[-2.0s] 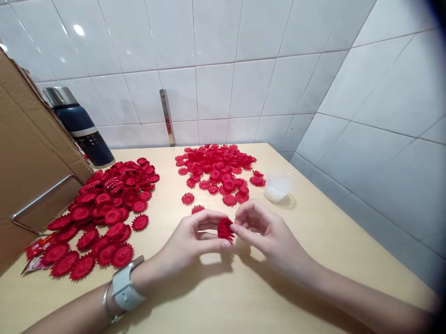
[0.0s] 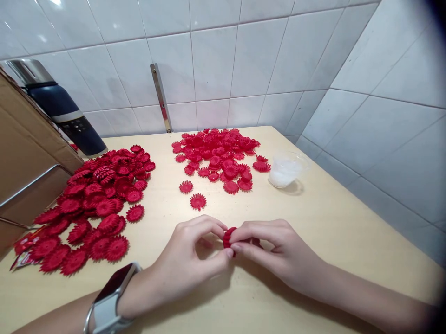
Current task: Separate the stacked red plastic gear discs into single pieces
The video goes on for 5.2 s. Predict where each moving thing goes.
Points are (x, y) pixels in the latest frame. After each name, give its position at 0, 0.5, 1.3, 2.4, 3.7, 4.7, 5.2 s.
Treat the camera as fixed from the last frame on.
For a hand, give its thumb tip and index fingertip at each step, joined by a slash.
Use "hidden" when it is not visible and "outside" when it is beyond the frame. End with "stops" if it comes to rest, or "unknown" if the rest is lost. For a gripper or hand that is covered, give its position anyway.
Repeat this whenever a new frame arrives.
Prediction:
stack of red gear discs: (229, 238) (231, 241) (223, 228) (228, 209) (260, 201) (238, 237) (216, 233)
small stack of red gear discs: hidden hidden hidden hidden (181, 182) (217, 258) (217, 258)
left hand: (229, 252)/(235, 249) (220, 248)/(230, 244) (200, 219)/(207, 216) (209, 219)/(213, 230) (168, 188)/(177, 189) (239, 255)/(241, 230) (226, 252)/(215, 242)
right hand: (233, 246)/(230, 256) (241, 256)/(231, 263) (242, 264)/(238, 261) (237, 215)/(247, 229) (284, 205)/(282, 220) (234, 246)/(249, 267) (221, 238)/(220, 244)

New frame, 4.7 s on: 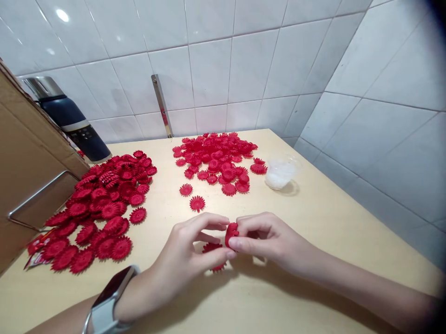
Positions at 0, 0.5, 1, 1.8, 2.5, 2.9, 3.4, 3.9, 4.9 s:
stack of red gear discs: (232, 235) (212, 232) (219, 232) (211, 227) (203, 218) (202, 215) (202, 216) (214, 240) (193, 233)
thin red gear disc stack: hidden hidden hidden hidden (216, 221) (218, 217) (229, 202) (229, 221) (225, 237)
left hand: (233, 251)/(235, 228) (221, 249)/(211, 240) (220, 242)/(221, 240) (207, 224)/(202, 230) (195, 218)/(199, 223) (191, 215)/(193, 222) (202, 224)/(202, 228) (216, 237)/(208, 240) (221, 240)/(221, 227)
right hand: (228, 243)/(242, 262) (216, 235)/(215, 241) (219, 242)/(226, 247) (224, 222)/(232, 231) (223, 222)/(231, 230) (229, 213)/(236, 222) (242, 218)/(233, 224) (240, 230)/(228, 226) (231, 236)/(229, 251)

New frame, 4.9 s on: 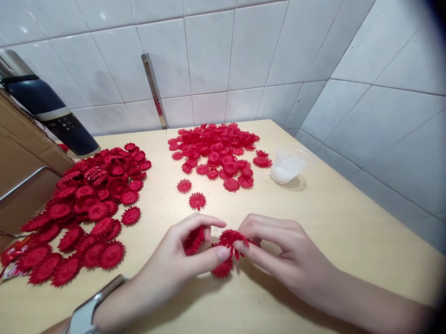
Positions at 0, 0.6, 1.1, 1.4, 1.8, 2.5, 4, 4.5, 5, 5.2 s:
stack of red gear discs: (194, 240) (192, 252) (197, 257) (193, 248) (197, 250) (197, 255) (222, 244) (232, 238) (232, 252) (231, 248)
thin red gear disc stack: (233, 243) (234, 246) (235, 235) (226, 245) (225, 252) (236, 246) hidden hidden hidden hidden
left hand: (229, 249)/(227, 231) (212, 251)/(227, 254) (232, 271)/(234, 239) (225, 247)/(227, 223) (232, 256)/(226, 262) (230, 261)/(237, 266) (216, 244)/(224, 240) (228, 263)/(234, 235) (233, 263)/(238, 260) (229, 256)/(236, 256)
right hand: (240, 242)/(238, 260) (238, 234)/(242, 268) (236, 248)/(240, 257) (235, 258)/(239, 269) (232, 261)/(236, 261) (235, 271)/(244, 267) (228, 260)/(220, 264) (232, 245)/(230, 251) (232, 258)/(238, 266) (231, 257)/(233, 260)

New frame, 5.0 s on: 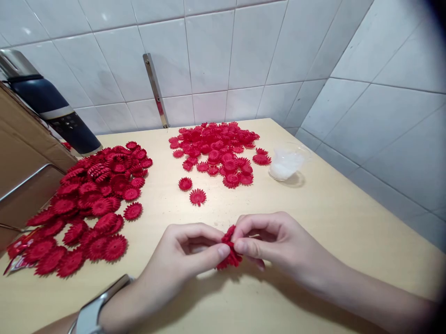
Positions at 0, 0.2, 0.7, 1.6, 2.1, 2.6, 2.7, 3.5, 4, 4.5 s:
stack of red gear discs: (231, 241) (229, 238) (232, 240) (213, 223) (204, 214) (215, 229) (219, 229) (196, 233) stops
red gear disc: hidden hidden hidden (229, 225) (228, 218) (232, 233) (231, 243) (229, 237) (230, 238) (231, 233)
left hand: (231, 251)/(236, 249) (228, 245)/(235, 245) (231, 247)/(237, 245) (207, 221)/(208, 231) (197, 214)/(199, 224) (222, 232)/(208, 236) (225, 240)/(210, 228) (225, 234)/(230, 232) (224, 233)/(227, 234) (230, 243)/(229, 230)
right hand: (230, 247)/(237, 255) (230, 246)/(232, 249) (231, 244)/(236, 250) (241, 234)/(248, 234) (244, 223)/(246, 223) (241, 236)/(239, 246) (240, 240)/(232, 249) (228, 232)/(240, 248) (228, 235)/(236, 246) (231, 236)/(237, 243)

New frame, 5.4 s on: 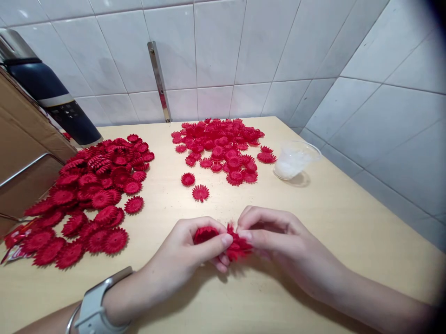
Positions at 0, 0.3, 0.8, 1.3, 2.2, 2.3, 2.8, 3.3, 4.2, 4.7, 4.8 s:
stack of red gear discs: (206, 236) (201, 228) (198, 225) (203, 232) (204, 231) (200, 227) (194, 217) (209, 230) (223, 289) (227, 232) (233, 239)
red gear disc: hidden (247, 215) (256, 188) stops
red gear disc: (237, 244) (230, 231) (230, 225) (228, 230) (233, 234) (230, 225) (224, 219) (244, 186) (240, 194) stops
left hand: (236, 239)/(236, 253) (233, 227)/(228, 242) (228, 221)/(225, 234) (235, 232)/(234, 241) (235, 234)/(234, 243) (230, 227)/(228, 237) (221, 214)/(221, 221) (204, 205)/(216, 197) (217, 283)/(208, 288) (217, 238)/(211, 253) (215, 244)/(214, 258)
right hand: (239, 232)/(245, 240) (252, 206)/(259, 213) (256, 188)/(275, 189) (231, 238)/(230, 237) (236, 236)/(244, 243) (243, 222)/(250, 229) (241, 212)/(237, 193) (246, 214)/(233, 196) (250, 201)/(239, 197) (257, 257)/(271, 284) (244, 270)/(250, 286)

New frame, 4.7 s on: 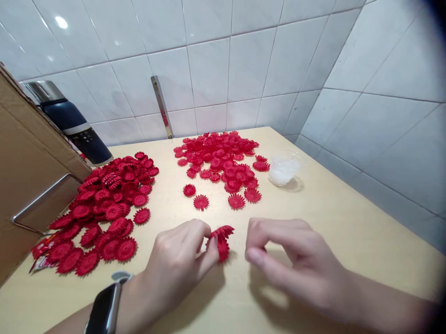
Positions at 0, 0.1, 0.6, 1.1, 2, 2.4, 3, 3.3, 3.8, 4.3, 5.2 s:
stack of red gear discs: (222, 234) (226, 239) (229, 236) (231, 235) (225, 233) (226, 235) (226, 237) (226, 237) (220, 236) (216, 230) (224, 238)
left hand: (213, 240)/(209, 253) (211, 245)/(212, 259) (227, 259)/(232, 240) (226, 247)/(232, 227) (212, 237)/(209, 228) (224, 249)/(227, 251) (225, 251)/(228, 253) (224, 246)/(228, 256) (219, 234)/(224, 248) (213, 231)/(214, 244) (225, 242)/(228, 251)
right hand: (242, 251)/(254, 272) (234, 264)/(238, 277) (234, 241)/(239, 247) (233, 246)/(237, 249) (232, 239)/(240, 245) (227, 243)/(235, 249) (224, 242)/(233, 250) (224, 244)/(235, 252) (228, 232)/(238, 244) (251, 188)/(255, 193) (224, 241)/(232, 247)

